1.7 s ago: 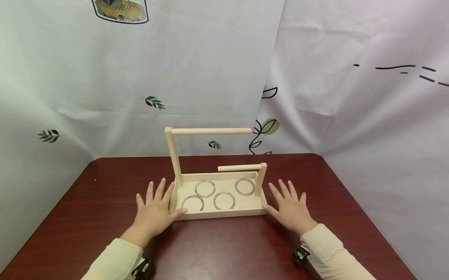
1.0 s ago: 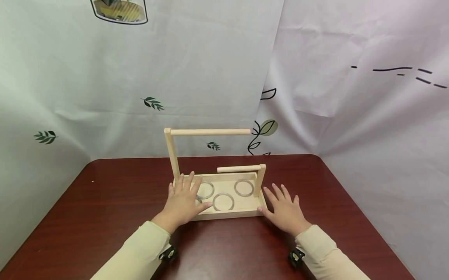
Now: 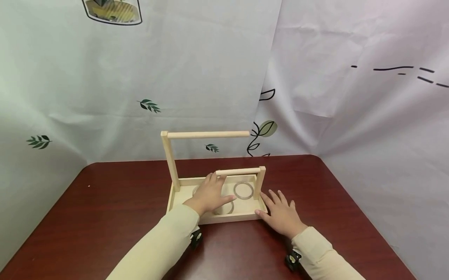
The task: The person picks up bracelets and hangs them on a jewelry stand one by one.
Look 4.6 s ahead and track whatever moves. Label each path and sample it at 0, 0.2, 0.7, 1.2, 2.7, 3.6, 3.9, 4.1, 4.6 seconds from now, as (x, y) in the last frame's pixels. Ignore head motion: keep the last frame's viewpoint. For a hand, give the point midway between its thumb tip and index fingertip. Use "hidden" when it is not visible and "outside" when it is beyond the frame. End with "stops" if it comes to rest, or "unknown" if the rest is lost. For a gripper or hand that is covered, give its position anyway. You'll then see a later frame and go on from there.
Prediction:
translucent pale purple bangle: (243, 191) (243, 191) (243, 191) (243, 191) (244, 195) (242, 196) (241, 194) (240, 193) (233, 190)
left hand: (227, 188) (232, 186) (242, 187) (247, 190) (245, 198) (242, 199) (241, 197) (240, 196) (233, 193)

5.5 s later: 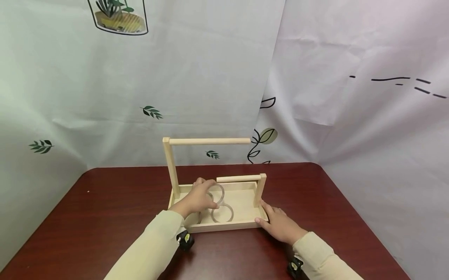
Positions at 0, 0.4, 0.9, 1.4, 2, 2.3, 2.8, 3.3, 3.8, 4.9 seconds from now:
translucent pale purple bangle: (215, 194) (211, 193) (205, 190) (208, 186) (214, 183) (217, 182) (221, 181) (225, 181) (227, 180) (242, 181)
left hand: (215, 197) (210, 196) (205, 193) (208, 188) (213, 184) (216, 182) (219, 181) (222, 181) (224, 180) (241, 182)

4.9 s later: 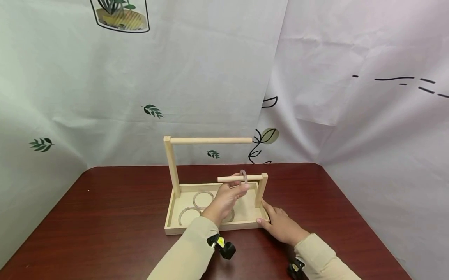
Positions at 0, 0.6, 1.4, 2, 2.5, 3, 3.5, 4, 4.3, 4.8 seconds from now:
translucent pale purple bangle: (243, 180) (250, 181) (256, 182) stops
left hand: (242, 182) (248, 182) (255, 183) (256, 185) (258, 183) (257, 183) (257, 182) (252, 182) (244, 183) (235, 193)

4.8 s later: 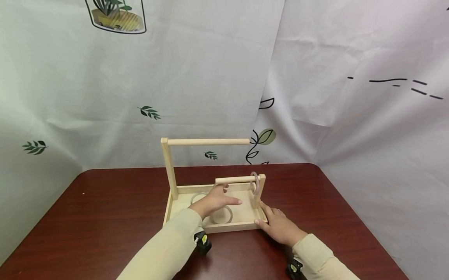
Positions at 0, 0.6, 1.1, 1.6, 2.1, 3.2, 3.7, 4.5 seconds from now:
left hand: (233, 194) (228, 203) (224, 207) (222, 212) (223, 215) (217, 218) (217, 220) (221, 217)

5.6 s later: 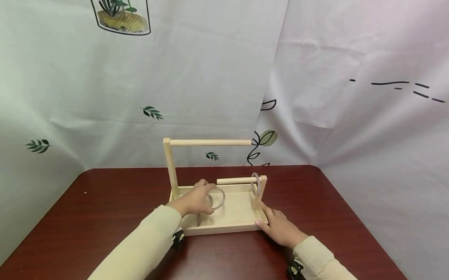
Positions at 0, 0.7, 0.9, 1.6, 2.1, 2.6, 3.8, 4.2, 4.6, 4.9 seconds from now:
translucent pale purple bangle: (215, 198) (209, 196) (207, 194) (205, 188) (206, 185) (211, 183) (225, 181) (227, 181) (231, 182) (234, 183)
left hand: (211, 203) (205, 198) (204, 197) (202, 191) (204, 188) (208, 185) (223, 183) (225, 183) (229, 184) (232, 188)

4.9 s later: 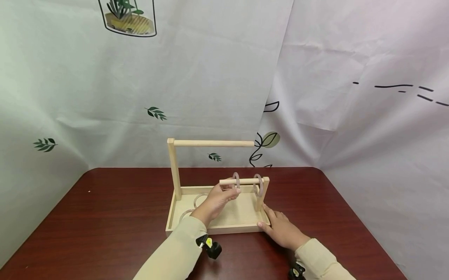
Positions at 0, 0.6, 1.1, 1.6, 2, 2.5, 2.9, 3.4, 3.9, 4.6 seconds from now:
left hand: (235, 189) (238, 190) (237, 190) (238, 191) (238, 191) (236, 189) (234, 191) (224, 191) (213, 195) (197, 203)

